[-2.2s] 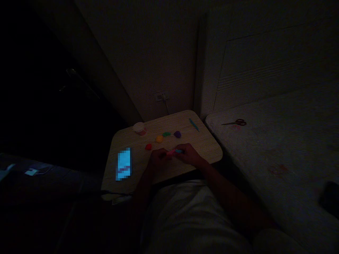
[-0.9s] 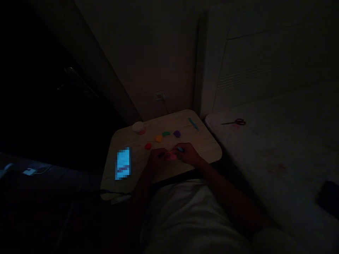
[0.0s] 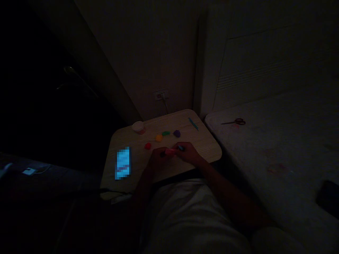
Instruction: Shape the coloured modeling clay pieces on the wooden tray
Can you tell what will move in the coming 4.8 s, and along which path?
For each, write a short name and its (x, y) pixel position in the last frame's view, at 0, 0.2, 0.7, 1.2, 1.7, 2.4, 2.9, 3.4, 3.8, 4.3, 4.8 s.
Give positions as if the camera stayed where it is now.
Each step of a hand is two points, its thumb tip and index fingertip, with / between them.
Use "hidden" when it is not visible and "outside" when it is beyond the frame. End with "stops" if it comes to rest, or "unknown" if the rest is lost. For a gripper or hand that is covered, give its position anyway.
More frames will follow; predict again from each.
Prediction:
blue plastic sculpting tool: (181, 147) (180, 149) (181, 146) (179, 149) (180, 149) (183, 146) (183, 146) (182, 146) (183, 145) (178, 139) (177, 144)
left hand: (173, 154)/(171, 155) (173, 154)/(170, 158) (173, 153)/(170, 158) (171, 151)/(169, 156) (171, 151)/(165, 157) (171, 153)/(168, 146) (167, 148)/(167, 155) (165, 149)/(167, 148) (180, 170)/(180, 151) (177, 166)/(177, 151) (164, 155)/(165, 147)
right hand: (171, 151)/(173, 152) (171, 152)/(173, 154) (172, 149)/(172, 150) (171, 153)/(174, 154) (172, 153)/(177, 156) (175, 146)/(175, 149) (174, 148)/(174, 148) (177, 148)/(178, 147) (179, 145)/(178, 145) (182, 142)/(179, 141) (180, 146)/(177, 144)

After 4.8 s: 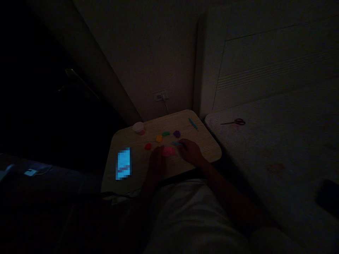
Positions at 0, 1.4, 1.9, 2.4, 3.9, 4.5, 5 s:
pink modeling clay: (169, 150) (171, 149) (174, 151) (174, 149) (178, 152) stops
blue plastic sculpting tool: (177, 145) (180, 146) (183, 145) (185, 144) stops
left hand: (164, 155)/(165, 147) (171, 146)/(170, 146) (172, 147)/(172, 151) (171, 145)/(171, 149) (178, 152)/(177, 154) (177, 151)/(175, 154) (178, 153)/(174, 155)

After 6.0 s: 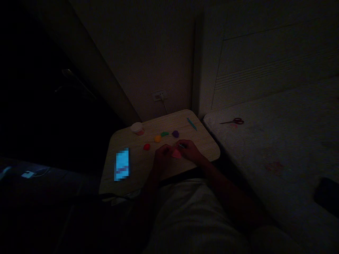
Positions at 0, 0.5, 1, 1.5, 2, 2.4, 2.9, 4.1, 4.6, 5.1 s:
pink modeling clay: (176, 153) (171, 149) (172, 148) (172, 149) (172, 150) (172, 151) (172, 150) (169, 151) stops
blue plastic sculpting tool: (182, 146) (180, 142) (177, 139) (178, 142) (181, 143) (186, 143) (188, 142) (172, 148) stops
left hand: (173, 148)/(172, 151) (166, 146)/(162, 145) (180, 163)/(178, 146) (184, 168)/(179, 147) (180, 163)/(174, 145) (174, 157)/(172, 144) (178, 162)/(174, 145) (164, 155)/(166, 155) (164, 155)/(166, 155) (164, 154)/(167, 152)
right hand: (175, 146)/(175, 149) (177, 145)/(177, 141) (180, 142)/(178, 140) (182, 144)/(179, 143) (186, 144)/(183, 142) (190, 144)/(188, 141) (191, 143)/(188, 142) (173, 146)/(173, 140) (172, 146)/(173, 140) (170, 151)/(173, 144)

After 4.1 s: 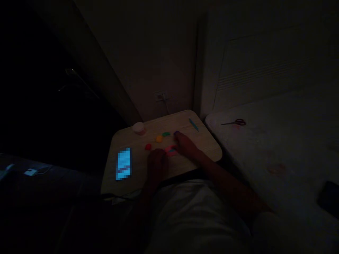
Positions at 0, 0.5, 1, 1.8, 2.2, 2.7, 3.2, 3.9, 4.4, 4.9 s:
blue plastic sculpting tool: (174, 148) (174, 147) (173, 149) (170, 146) (172, 147) (171, 145) stops
left hand: (166, 155)/(167, 155) (166, 155)/(167, 155) (166, 155)/(168, 152) (165, 154)/(167, 148) (169, 155)/(169, 149) (169, 155)/(168, 147) stops
right hand: (174, 147)/(174, 140) (174, 146)/(175, 140) (171, 151)/(175, 144) (173, 143)/(174, 142) (173, 146)/(175, 139) (172, 142)/(174, 138) (172, 143)/(175, 138) (169, 138)/(175, 137) (168, 141)/(175, 137) (170, 142)/(175, 137)

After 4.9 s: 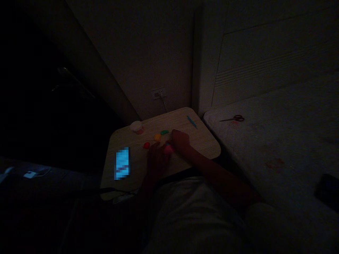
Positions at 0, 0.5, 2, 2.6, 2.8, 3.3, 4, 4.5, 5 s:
blue plastic sculpting tool: (168, 142) (166, 141) hidden (177, 141) (178, 140) (179, 142) (178, 144) stops
left hand: (169, 152)/(166, 144) (166, 151)/(163, 144) (176, 158)/(175, 142) (176, 157)/(174, 142) (176, 157)/(175, 143) (176, 157)/(175, 144) (176, 157)/(175, 145) (175, 157)/(175, 147) (173, 156)/(174, 148)
right hand: (168, 141)/(173, 135) (166, 136)/(174, 138) (175, 140)/(181, 140) (176, 137)/(181, 139) (177, 138)/(182, 140) (177, 138)/(182, 140) (177, 139)/(182, 141) (178, 140)/(182, 142) (177, 142)/(182, 144)

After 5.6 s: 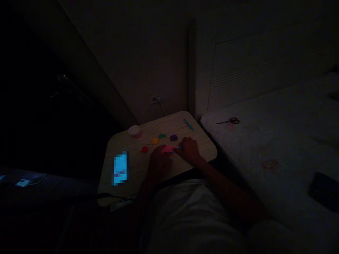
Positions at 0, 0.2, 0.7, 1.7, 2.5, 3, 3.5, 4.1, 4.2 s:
left hand: (170, 159)/(171, 153) (170, 158)/(171, 153) (166, 156)/(167, 156) (168, 158)/(171, 154) (170, 160)/(172, 156) (167, 158)/(169, 154) (167, 162)/(169, 157) (166, 161)/(168, 161) (167, 162)/(168, 162)

